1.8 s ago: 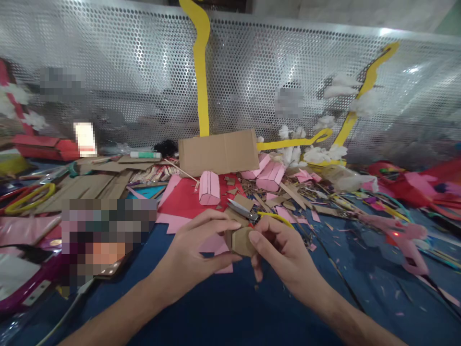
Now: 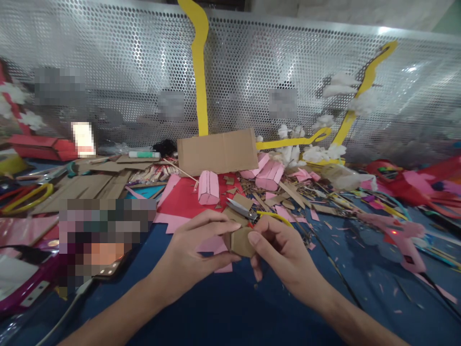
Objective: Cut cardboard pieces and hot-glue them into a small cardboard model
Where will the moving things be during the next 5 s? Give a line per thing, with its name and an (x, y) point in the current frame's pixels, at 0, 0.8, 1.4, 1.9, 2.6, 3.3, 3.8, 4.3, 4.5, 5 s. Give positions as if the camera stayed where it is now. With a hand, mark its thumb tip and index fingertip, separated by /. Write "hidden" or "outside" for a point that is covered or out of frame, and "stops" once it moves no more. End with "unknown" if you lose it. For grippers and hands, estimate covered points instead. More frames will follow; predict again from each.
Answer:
small cardboard polygon: (243, 242) (244, 240) (214, 208) (211, 209) (205, 208) (205, 212) stops
folded cardboard strip: (228, 240) (227, 253) (207, 289) stops
red and yellow scissors: (253, 216) (253, 216) (255, 219) (263, 204) (251, 221) (250, 225) stops
left hand: (237, 255)/(241, 227) (230, 246)/(237, 225) (217, 214)/(219, 201) (213, 211)/(215, 196) (216, 219)/(218, 212) (216, 221)/(216, 214) (218, 223)/(219, 217) stops
right hand: (249, 231)/(256, 246) (251, 232)/(257, 245) (272, 230)/(264, 226) (280, 213)/(276, 202) (247, 240)/(258, 214) (248, 241)/(255, 217) (249, 241)/(253, 223) (250, 242)/(253, 226) (250, 242)/(255, 228) (249, 242)/(259, 235)

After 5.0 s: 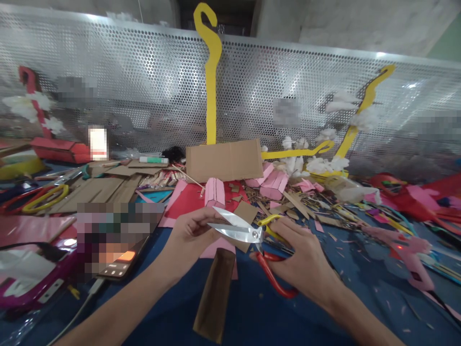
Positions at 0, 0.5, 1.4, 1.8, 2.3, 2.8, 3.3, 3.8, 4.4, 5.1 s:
small cardboard polygon: (216, 220) (216, 220) (216, 220) (216, 219) (216, 220) (218, 216) (245, 236) (257, 262) (252, 237) (254, 235)
folded cardboard strip: (215, 295) (215, 295) (215, 295) (215, 295) (215, 295) (215, 295) (215, 295) (228, 275) (260, 256) (239, 240)
left hand: (229, 228)/(229, 225) (228, 229)/(230, 225) (227, 230)/(229, 224) (226, 230)/(229, 224) (226, 229)/(227, 223) (221, 214)/(224, 222) (232, 247)/(234, 227) (224, 264)/(243, 231) (250, 281)/(246, 224) (235, 246)/(243, 224)
right hand: (255, 250)/(265, 243) (258, 245)/(264, 242) (263, 245)/(265, 242) (265, 244)/(268, 244) (268, 241)/(279, 250) (271, 240)/(265, 231) (251, 233)/(249, 237) (259, 249)/(258, 255) (256, 228)/(257, 240) (264, 228)/(267, 243)

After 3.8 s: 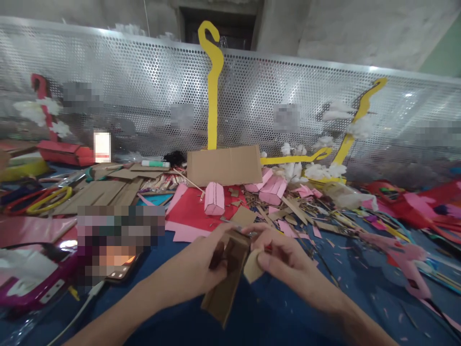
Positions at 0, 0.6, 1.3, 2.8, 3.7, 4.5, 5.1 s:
small cardboard polygon: (254, 265) (250, 241) (252, 239) (249, 248) stops
folded cardboard strip: (226, 278) (257, 259) (237, 243) (237, 246) stops
left hand: (222, 267)/(242, 235) (247, 283)/(244, 228) (233, 249)/(241, 228) (242, 260)/(247, 235) (241, 258)/(249, 234) (242, 261)/(246, 237) (239, 260)/(245, 236)
right hand: (256, 252)/(256, 258) (254, 232)/(255, 244) (261, 231)/(264, 246) (257, 240)/(263, 257) (258, 244)/(265, 258) (255, 242)/(262, 259) (253, 244)/(261, 258)

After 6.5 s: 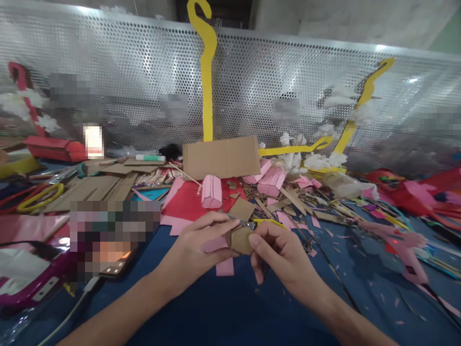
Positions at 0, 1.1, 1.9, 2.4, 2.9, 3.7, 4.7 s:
small cardboard polygon: (243, 241) (243, 242) (254, 252) stops
folded cardboard strip: (228, 238) (228, 239) (219, 214) (222, 222) (221, 221) (222, 217) (231, 229)
pink hot glue gun: (398, 237) (398, 237) (398, 237) (406, 238) (349, 195) hidden (278, 228)
left hand: (236, 249)/(239, 224) (235, 249)/(241, 225) (221, 217)/(222, 202) (216, 208)/(221, 206) (215, 206)/(220, 202) (218, 211)/(218, 203) (225, 235)/(232, 216)
right hand: (250, 235)/(256, 251) (250, 235)/(256, 251) (315, 250)/(315, 250) (399, 240)/(421, 266) (336, 201)/(356, 218) unknown

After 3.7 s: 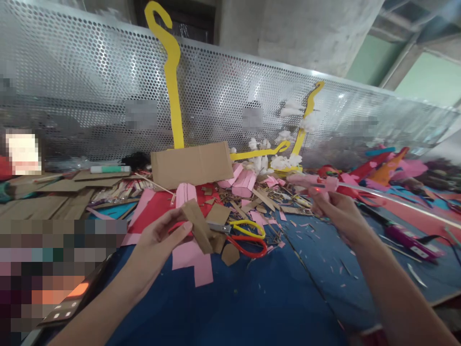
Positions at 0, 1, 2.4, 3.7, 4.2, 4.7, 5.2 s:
folded cardboard strip: (197, 226) (207, 236) (207, 237) (208, 238) stops
pink hot glue gun: hidden (246, 229) (245, 233) (250, 233) (252, 238) (252, 237) (256, 232)
left hand: (192, 221)/(192, 212) (201, 244)/(207, 223) (201, 247)/(206, 223) stops

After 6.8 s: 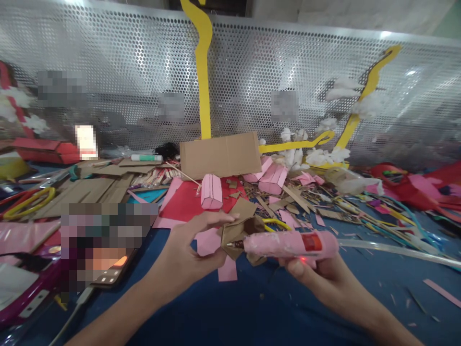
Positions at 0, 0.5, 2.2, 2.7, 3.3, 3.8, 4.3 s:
folded cardboard strip: (237, 235) (238, 237) (219, 204) (221, 206) stops
pink hot glue gun: (292, 245) (291, 247) (426, 209) (411, 232) (402, 232) (402, 233) (408, 238)
left hand: (223, 247)/(234, 220) (221, 249)/(233, 223) (211, 213)/(204, 194) (214, 215)/(207, 196) (216, 219)/(210, 199) stops
right hand: (282, 262)/(271, 263) (279, 266)/(258, 255) (413, 221)/(416, 246) (407, 242)/(416, 259) (396, 240)/(409, 257) (396, 247)/(409, 254) (412, 288)/(409, 282)

